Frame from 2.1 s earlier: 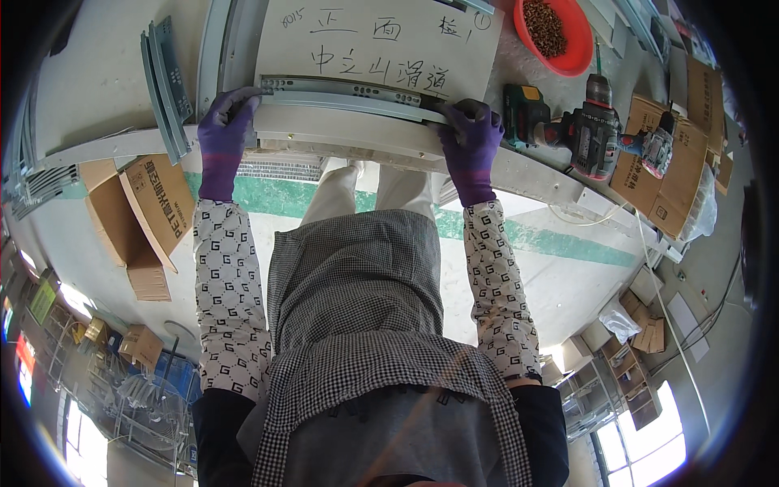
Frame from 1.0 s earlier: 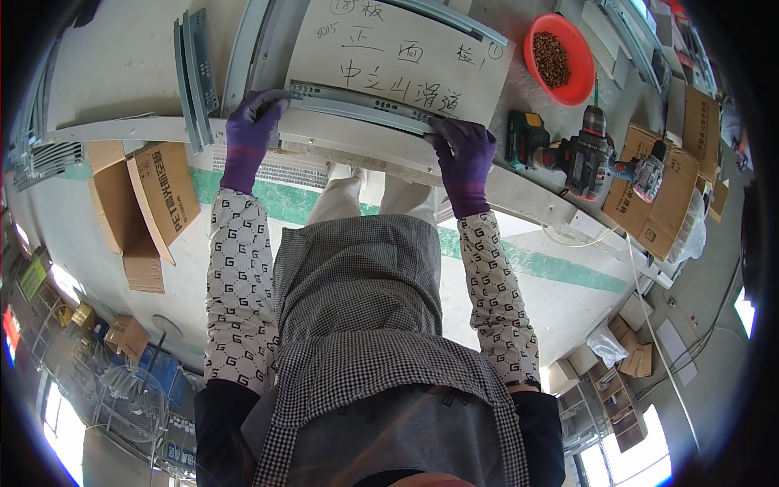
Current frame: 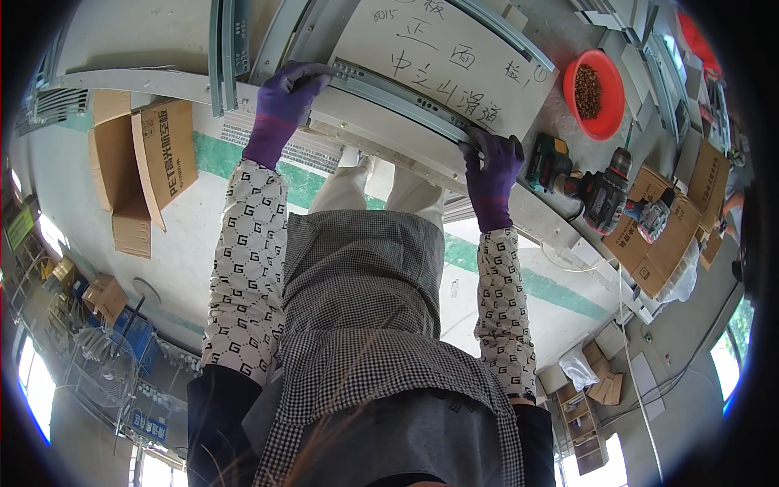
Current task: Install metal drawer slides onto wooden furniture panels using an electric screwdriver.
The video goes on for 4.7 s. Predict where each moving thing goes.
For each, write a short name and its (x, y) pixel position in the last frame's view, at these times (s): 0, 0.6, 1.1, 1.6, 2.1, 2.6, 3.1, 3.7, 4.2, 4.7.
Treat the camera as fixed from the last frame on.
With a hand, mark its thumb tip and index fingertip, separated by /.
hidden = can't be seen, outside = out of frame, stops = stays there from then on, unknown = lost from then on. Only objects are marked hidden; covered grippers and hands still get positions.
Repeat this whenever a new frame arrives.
black and red cordless drill with green battery: (605, 197) (605, 197) (605, 197) (605, 197) (605, 197) (605, 197) (605, 197) (605, 197) (607, 198) (581, 211)
metal drawer slide: (404, 100) (403, 100) (408, 102) (410, 104) (401, 95) (411, 109) (407, 107) (404, 102) (414, 112) (424, 111)
left hand: (325, 80)/(330, 71) (334, 82)/(335, 67) (413, 118)/(416, 95) (415, 97)/(405, 88) (406, 80)/(399, 77) (402, 98)/(398, 91) (400, 105)/(393, 94) (402, 91)/(399, 80) (404, 93)/(394, 93) (411, 86)/(406, 90)
right hand: (465, 146)/(472, 131) (467, 145)/(472, 129) (463, 142)/(471, 132) (461, 142)/(468, 130) (472, 118)/(485, 96) outside outside (477, 166)/(472, 153) (551, 170)/(568, 161) (537, 203)/(542, 186)

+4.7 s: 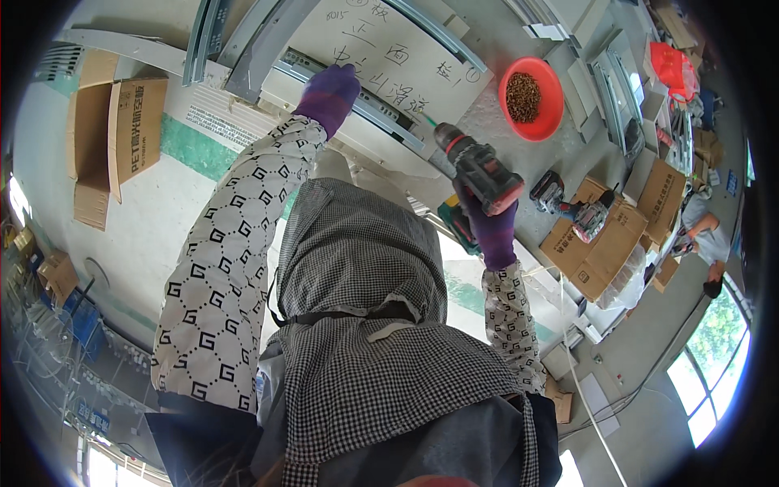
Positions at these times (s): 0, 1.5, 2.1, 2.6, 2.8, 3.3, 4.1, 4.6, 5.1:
black and red cordless drill with green battery: (483, 174) (437, 125) (433, 122) (425, 123) (438, 122) (488, 187) (440, 130) (431, 121) (443, 145)
right hand: (457, 187)/(464, 173) (435, 152)/(449, 154) (440, 147)/(456, 150) (438, 147)/(455, 148) (442, 148)/(456, 146) (464, 203)/(472, 191) (430, 153)/(434, 166) (422, 146)/(433, 147) (431, 165)/(443, 162)

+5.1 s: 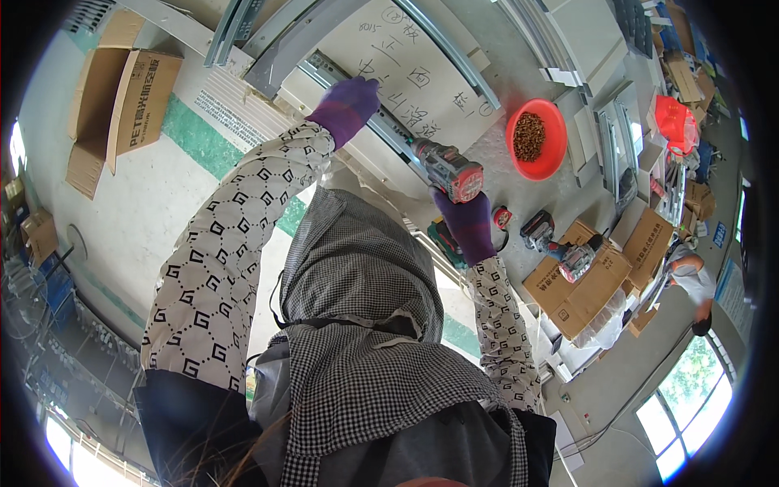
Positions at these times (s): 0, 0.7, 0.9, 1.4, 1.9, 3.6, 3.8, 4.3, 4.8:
black and red cordless drill with green battery: (452, 172) (468, 200) (471, 196) (468, 198) (464, 197) (447, 158) (442, 155) (441, 153) (438, 145)
left hand: (375, 95)/(369, 95) (363, 113)/(367, 97) (369, 95)/(371, 96) (365, 88)/(370, 93) (357, 113)/(363, 100) (375, 104)/(370, 98) stops
right hand: (433, 189)/(444, 188) (443, 215)/(454, 205) (446, 212)/(458, 197) (440, 213)/(451, 204) (439, 212)/(447, 200) (431, 179)/(442, 184) (433, 178)/(447, 179) (434, 177)/(450, 180) (435, 165)/(450, 167)

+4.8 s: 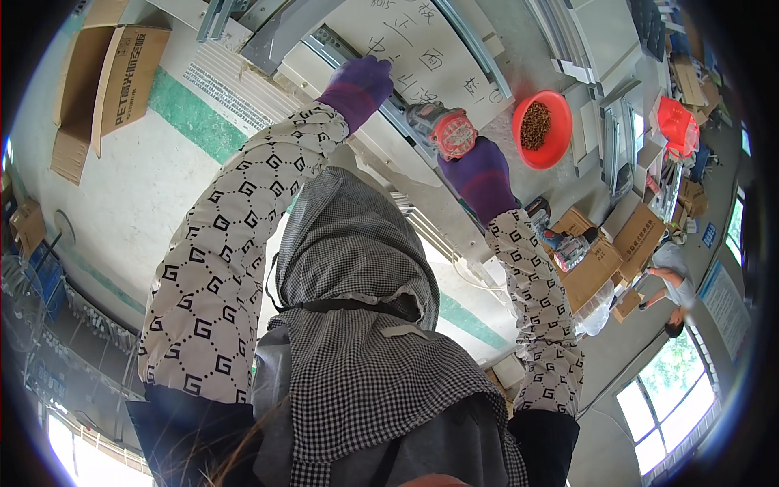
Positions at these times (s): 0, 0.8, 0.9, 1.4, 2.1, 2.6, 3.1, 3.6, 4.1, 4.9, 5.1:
black and red cordless drill with green battery: (444, 130) (472, 254) (444, 244) (393, 212) (450, 217) (530, 200) (546, 184) (555, 207) (667, 174) (543, 236) (544, 229)
plain grey furniture panel with raised strip: (606, 34) (606, 34) (606, 34) (606, 34) (606, 34) (614, 32) (623, 42) hidden hidden (654, 33) (629, 21)
left hand: (384, 79)/(382, 74) (329, 88)/(335, 93) (307, 118)/(321, 116) (332, 108)/(347, 107) (518, 9)/(520, 20) outside (544, 3)/(528, 5) (638, 90)/(619, 103) (688, 109)/(656, 110) outside outside
right hand: (440, 151)/(455, 154) (448, 272)/(460, 251) (428, 260)/(436, 245) (381, 238)/(396, 225) (428, 231)/(442, 220) (515, 202)/(525, 194) (529, 187)/(540, 174) (539, 203)/(550, 194) (661, 159)/(656, 155) (526, 235)/(544, 222) (529, 225)/(541, 219)

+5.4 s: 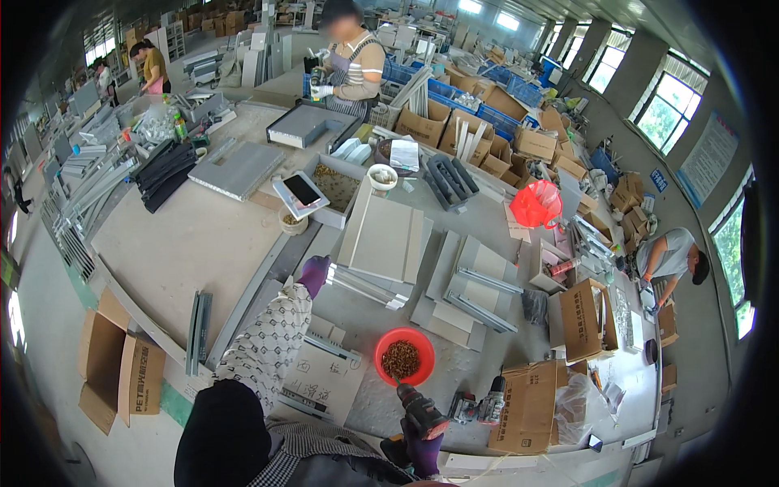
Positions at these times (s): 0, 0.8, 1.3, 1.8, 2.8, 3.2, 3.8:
black and red cordless drill with green battery: (421, 414) (338, 440) (332, 455) (327, 438) (409, 437) (432, 421) (420, 419)
left hand: (327, 256)/(327, 265) (257, 378)/(275, 377) (241, 392)/(259, 390) (261, 381)/(269, 381) (239, 375)/(241, 365) stops
right hand: (403, 420)/(407, 409) (310, 452)/(315, 448) (309, 469)/(312, 458) (304, 448)/(310, 440) (390, 424)/(388, 430) (414, 409)/(425, 406) (405, 405)/(413, 406)

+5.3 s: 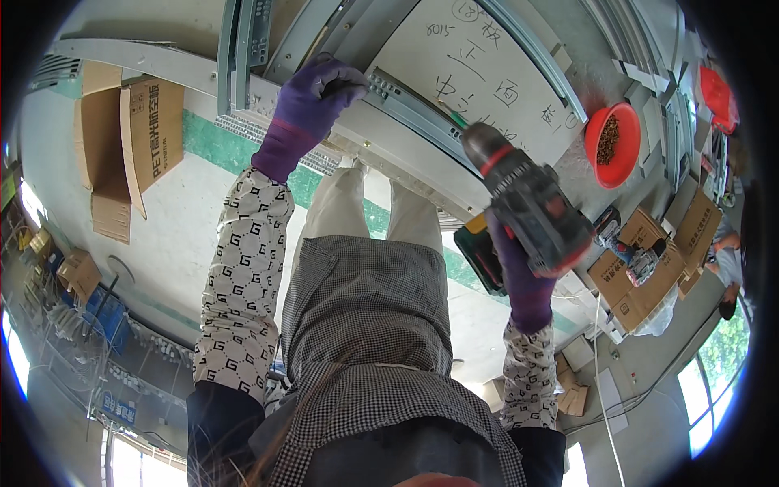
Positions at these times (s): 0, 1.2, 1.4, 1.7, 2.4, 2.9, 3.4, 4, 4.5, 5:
black and red cordless drill with green battery: (532, 207) (412, 117) (402, 108) (407, 107) (556, 221) (614, 259) (611, 224) (610, 231) stops
metal drawer slide: (436, 125) (417, 129) (417, 132) (425, 132) (447, 124) stops
left hand: (357, 91)/(361, 82) (361, 92)/(361, 85) (360, 92)/(359, 86) (359, 89)/(362, 82) (339, 67)/(355, 51) (323, 68)/(334, 64) (383, 55)/(379, 40) (391, 53)/(388, 42) (321, 85)/(319, 76) (347, 137)/(341, 131)
right hand: (489, 223)/(501, 205) (433, 151)/(456, 136) (431, 143)/(461, 136) (438, 136)/(466, 129) (497, 223)/(510, 204) (576, 225)/(586, 223) (585, 202)/(592, 203) (523, 163)/(542, 152) (465, 181)/(488, 161) (370, 137)/(396, 103)

